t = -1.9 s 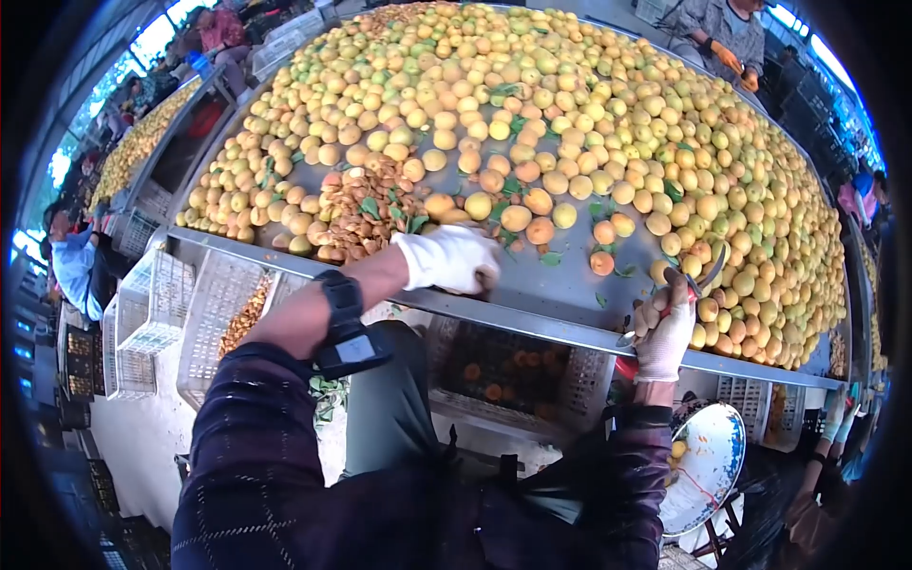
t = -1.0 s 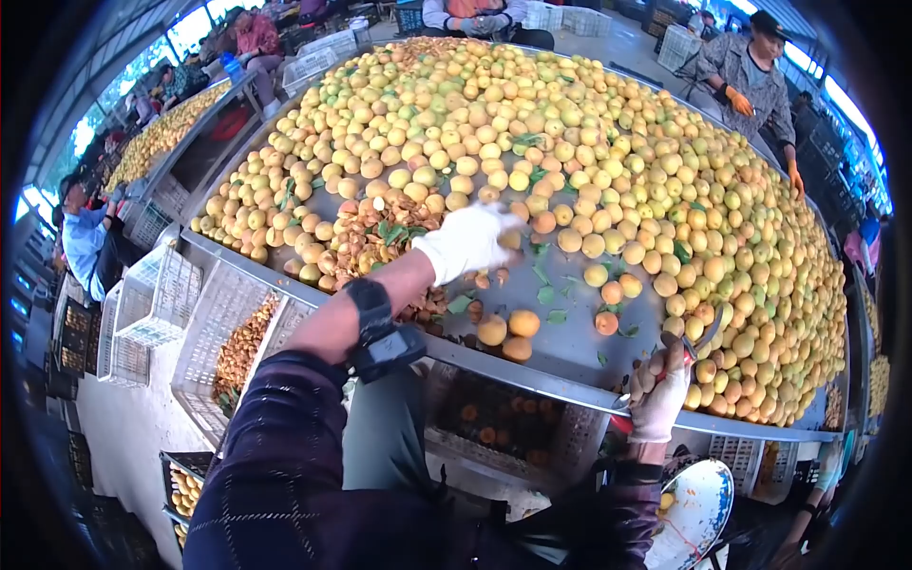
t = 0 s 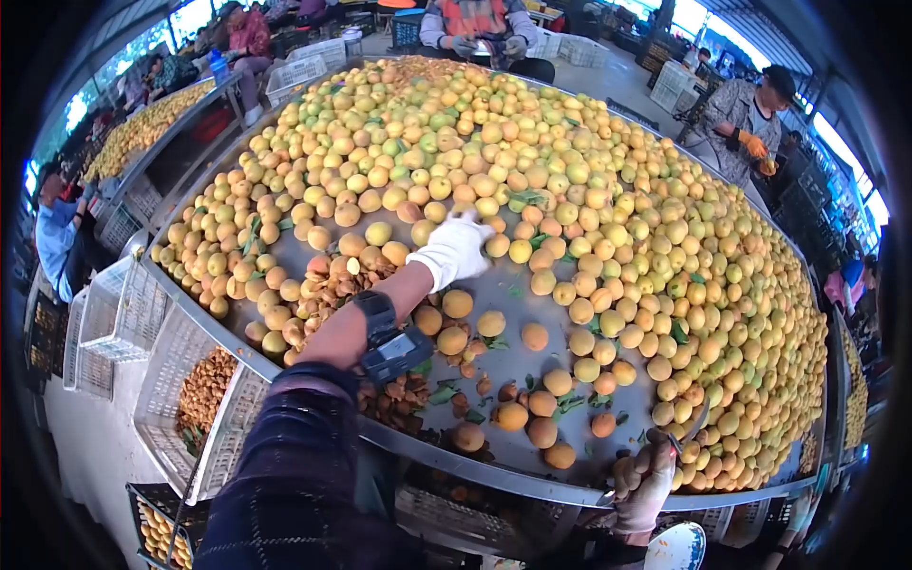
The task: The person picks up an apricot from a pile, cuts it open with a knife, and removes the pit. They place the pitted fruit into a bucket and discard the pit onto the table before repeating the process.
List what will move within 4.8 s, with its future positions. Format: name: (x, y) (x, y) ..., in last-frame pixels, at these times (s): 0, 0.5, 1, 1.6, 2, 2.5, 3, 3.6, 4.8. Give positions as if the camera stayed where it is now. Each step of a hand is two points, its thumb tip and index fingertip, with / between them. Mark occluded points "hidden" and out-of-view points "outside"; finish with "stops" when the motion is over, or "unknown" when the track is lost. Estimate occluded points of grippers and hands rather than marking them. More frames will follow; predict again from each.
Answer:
curved knife with red handle: (670, 446) (674, 442) (675, 448) (677, 454) (634, 495) outside outside outside outside
orange apricot: hidden hidden hidden hidden (619, 473) (563, 548) outside outside outside
left hand: (484, 266)/(480, 231) (587, 306)/(585, 286) (608, 372)/(616, 351) (577, 390)/(598, 380) (619, 488)/(628, 452) (552, 558)/(579, 522) outside/(592, 556) outside/(597, 569) outside
right hand: (670, 442)/(652, 435) (670, 442)/(652, 431) (668, 445)/(654, 434) (670, 446)/(659, 437) (615, 499)/(639, 466) outside/(597, 563) outside outside outside

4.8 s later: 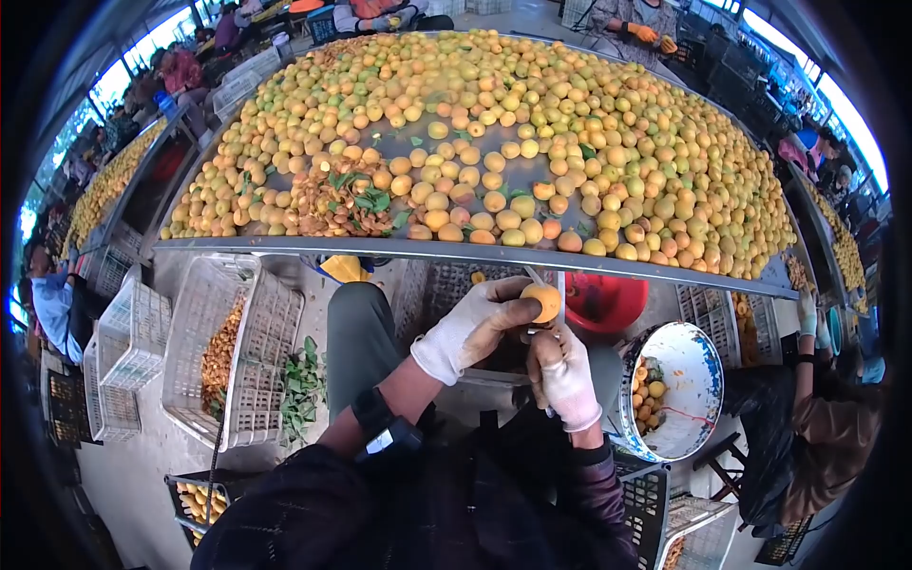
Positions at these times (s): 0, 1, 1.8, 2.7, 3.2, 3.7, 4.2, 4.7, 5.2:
curved knife with red handle: (551, 326) (611, 251) (561, 238) (594, 250) (561, 232) (513, 228) (542, 248) (559, 271) (567, 260)
orange apricot: (540, 302) (528, 298) (487, 265) (514, 278) (487, 260) (479, 229) (507, 255) hidden hidden
yellow apricot: (482, 221) (482, 221) (482, 221) (482, 221) (482, 221) (482, 221) (482, 221) (498, 207) (536, 247)
left hand: (537, 306)/(548, 293) (516, 280)/(534, 285) (472, 246)/(488, 260) (500, 264)/(512, 271) (474, 252)/(487, 259) (468, 236)/(474, 237) (414, 215)/(411, 195) (488, 219)/(489, 208) (518, 232)/(535, 224)
right hand: (541, 334)/(528, 336) (623, 232)/(596, 218) (541, 215)/(536, 219) (580, 217)/(571, 212) (560, 203)/(538, 199) (481, 222)/(496, 218) (513, 245)/(517, 245) (534, 270)/(537, 260) (525, 261)/(537, 224)

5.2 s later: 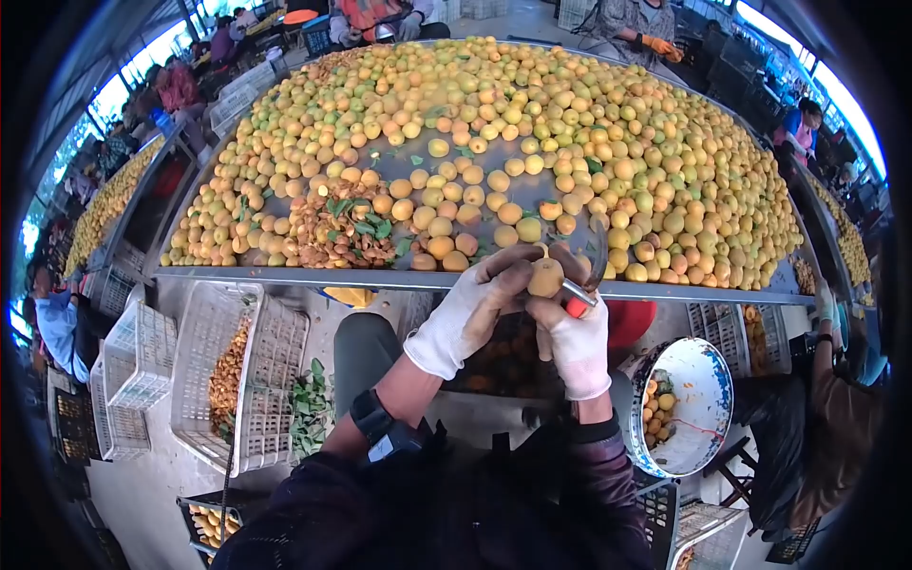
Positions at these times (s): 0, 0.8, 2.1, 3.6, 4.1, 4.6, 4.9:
curved knife with red handle: (579, 299) (570, 329) (558, 341) (565, 369) (562, 366) (622, 339) (663, 317)
yellow apricot: (544, 276) (528, 294) (548, 317) (552, 344) (551, 335) (536, 332) (553, 348)
left hand: (527, 276)/(545, 261) (514, 290)/(532, 277) (535, 317)/(558, 304) (550, 354)/(567, 328) (550, 346)/(563, 328) (534, 344)/(548, 325) (530, 317)/(563, 336)
right hand: (534, 302)/(547, 260) (552, 338)/(564, 316) (545, 348)/(537, 341) (550, 374)/(542, 377) (548, 373)/(545, 378) (607, 343)/(586, 359) (687, 293)/(652, 276)

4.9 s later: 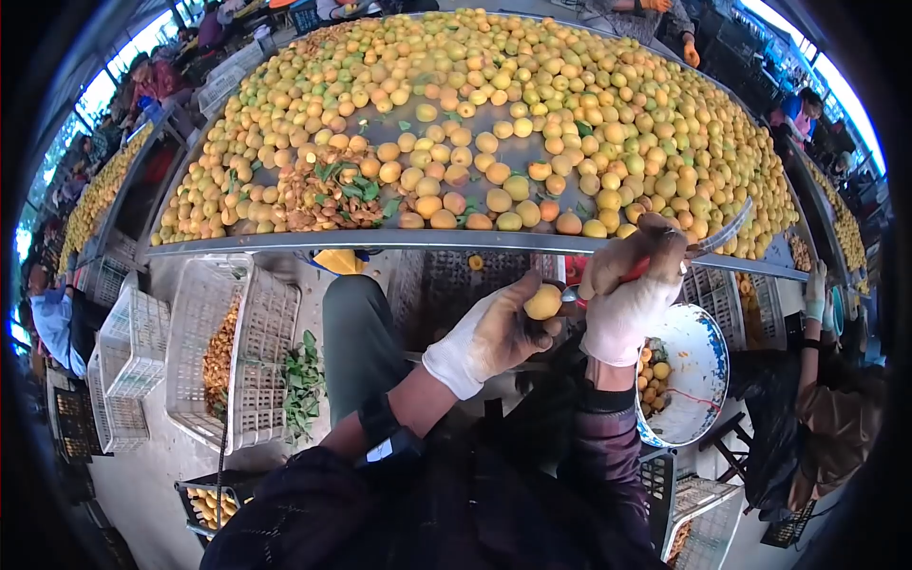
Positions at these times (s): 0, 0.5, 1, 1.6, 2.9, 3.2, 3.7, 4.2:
curved knife with red handle: (656, 261) (618, 234) (589, 217) (612, 217) (541, 275) (542, 268) (550, 245) (552, 274)
yellow apricot: (543, 301) (532, 297) (514, 280) (493, 240) (514, 300) hidden hidden hidden
yellow-orange apricot: (429, 207) (429, 207) (429, 207) (429, 207) (429, 207) (436, 198) (504, 227) (519, 243)
left hand: (519, 268)/(553, 288) (519, 273)/(538, 282) (503, 251)/(517, 256) (477, 214)/(499, 230) (407, 202)/(408, 185) (434, 206)/(437, 183) (483, 215)/(506, 211) (492, 229)/(526, 226)
right hand: (679, 235)/(641, 219) (633, 214)/(595, 215) (571, 193)/(555, 201) (593, 183)/(576, 179) (523, 286)/(529, 269) (514, 279)/(521, 263) (510, 254)/(520, 218) (533, 290)/(540, 272)

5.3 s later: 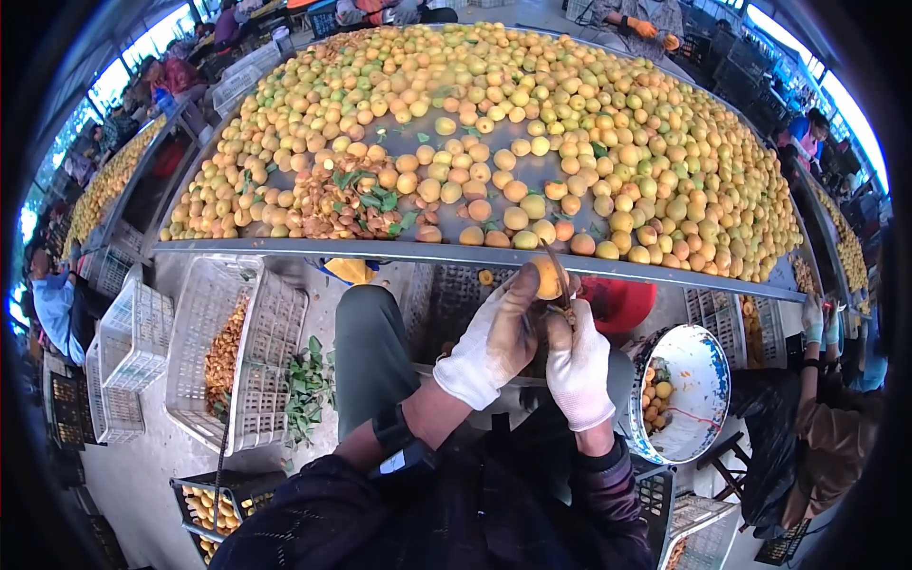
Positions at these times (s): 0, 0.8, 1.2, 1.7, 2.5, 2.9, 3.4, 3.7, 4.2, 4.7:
curved knife with red handle: (567, 308) (572, 331) (575, 335) (574, 339) (645, 279) (632, 275) (636, 252) (619, 258) (643, 286) (629, 275)
yellow-orange apricot: (546, 278) (546, 307) (549, 311) (548, 309) (553, 322) (539, 304) (523, 271) (542, 288) stops
left hand: (520, 266)/(554, 267) (543, 320)/(552, 299) (535, 321)/(558, 300) (547, 310)/(557, 287) (544, 297)/(564, 301) (533, 280)/(539, 273) (503, 246)/(524, 263) (519, 262)/(539, 273) (517, 259)/(537, 264) (528, 269)/(549, 271)
right hand: (552, 315)/(562, 304) (557, 341)/(552, 332) (560, 348)/(555, 338) (551, 353)/(553, 342) (660, 258)/(628, 242) (628, 239)/(596, 238) (620, 211)/(599, 208) (604, 220)/(591, 216) (639, 238)/(618, 237) (620, 235)/(603, 230)

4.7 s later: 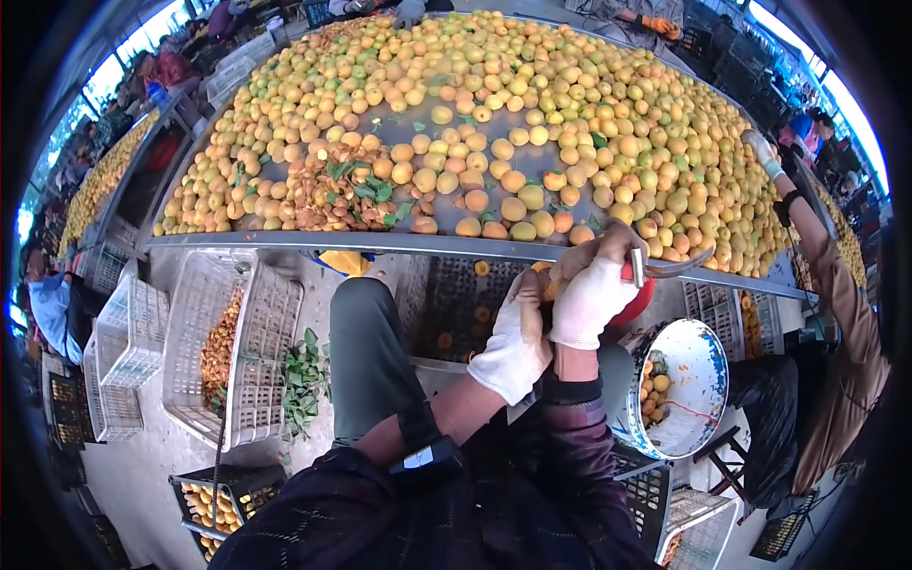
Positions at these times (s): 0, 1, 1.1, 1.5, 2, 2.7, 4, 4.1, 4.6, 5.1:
curved knife with red handle: (631, 271) (530, 258) (549, 251) (568, 296) (562, 261) (600, 298) (564, 320) (563, 321) (571, 333) (573, 349)
yellow-orange apricot: (402, 172) (402, 172) (402, 172) (402, 172) (456, 181) (546, 268) (541, 297) (543, 297) (553, 305) (538, 316)
left hand: (526, 263)/(548, 265) (511, 251)/(510, 251) (517, 264)/(516, 256) (384, 190)/(384, 167) (450, 208)/(454, 160) (552, 304)/(549, 238) (533, 294)/(549, 279) (539, 302)/(549, 282) (548, 318)/(560, 292) (544, 318)/(550, 303)
right hand: (622, 230)/(605, 224) (515, 251)/(533, 240) (525, 244)/(535, 240) (543, 299)/(556, 276) (529, 259)/(530, 249) (582, 287)/(564, 325) (548, 332)/(551, 323) (546, 333)/(544, 328) (556, 338)/(548, 330) (556, 361)/(559, 342)

